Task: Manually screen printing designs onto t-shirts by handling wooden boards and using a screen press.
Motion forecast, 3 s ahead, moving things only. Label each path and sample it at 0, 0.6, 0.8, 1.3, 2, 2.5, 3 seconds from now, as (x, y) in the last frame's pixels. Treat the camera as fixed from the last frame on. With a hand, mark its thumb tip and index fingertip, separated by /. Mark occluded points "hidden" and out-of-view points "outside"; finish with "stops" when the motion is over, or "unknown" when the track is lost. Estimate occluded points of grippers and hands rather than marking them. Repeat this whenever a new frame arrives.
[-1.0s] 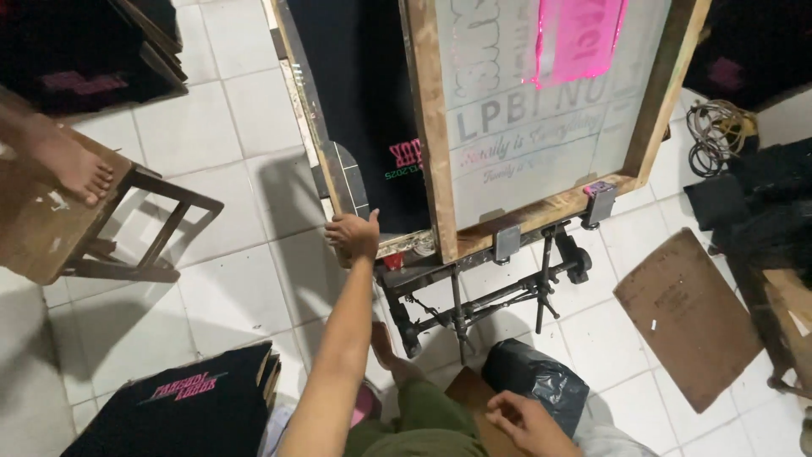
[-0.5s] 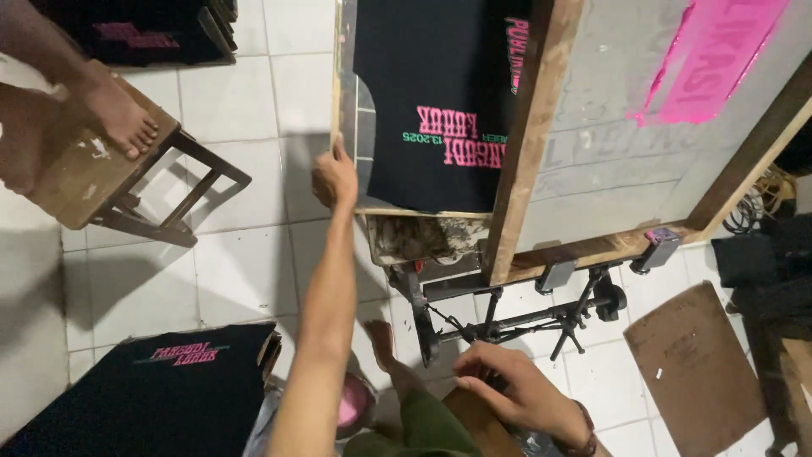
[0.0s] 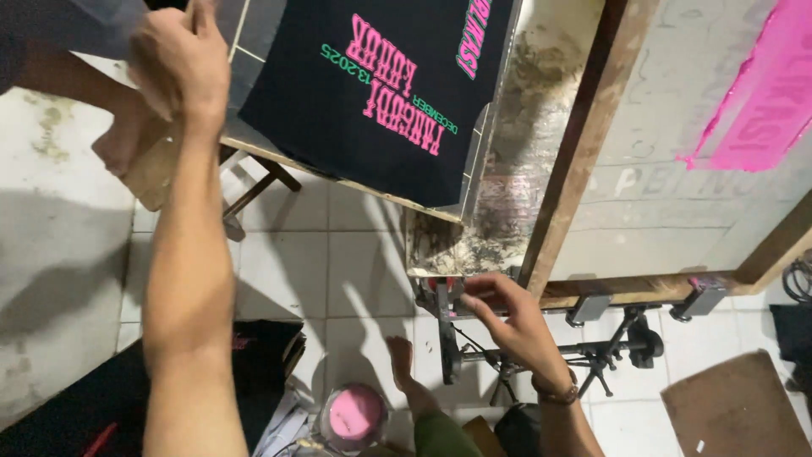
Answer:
wooden printing board with grey gridded face: (368, 63) (247, 146) (250, 251) outside outside outside outside
black t-shirt with pink and green print: (387, 70) (265, 145) (260, 249) outside outside outside outside
left hand: outside/(208, 48) outside outside outside outside outside outside
right hand: (466, 298)/(463, 286) (456, 256)/(444, 269) (472, 355)/(453, 375) outside (412, 384)/(422, 411) (403, 358)/(410, 363) (407, 359)/(410, 373)

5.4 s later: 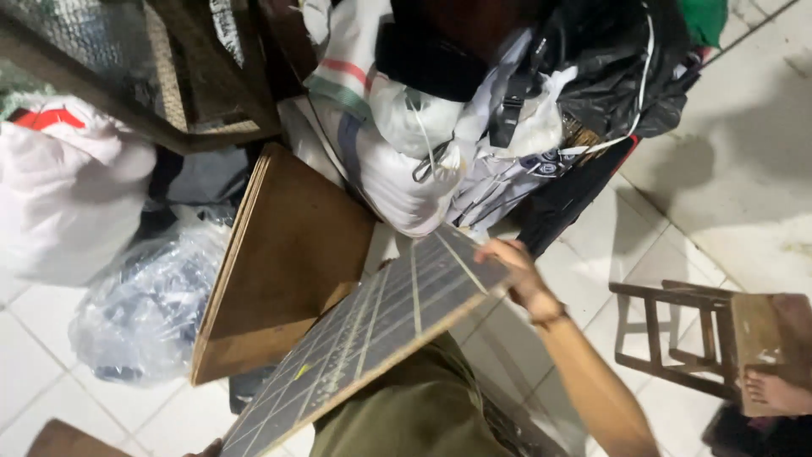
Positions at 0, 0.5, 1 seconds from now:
wooden printing board with grey gridded face: (355, 343) (312, 345) (310, 326)
right hand: (484, 249)/(478, 253) (359, 227)/(369, 240) (363, 225)/(364, 212)

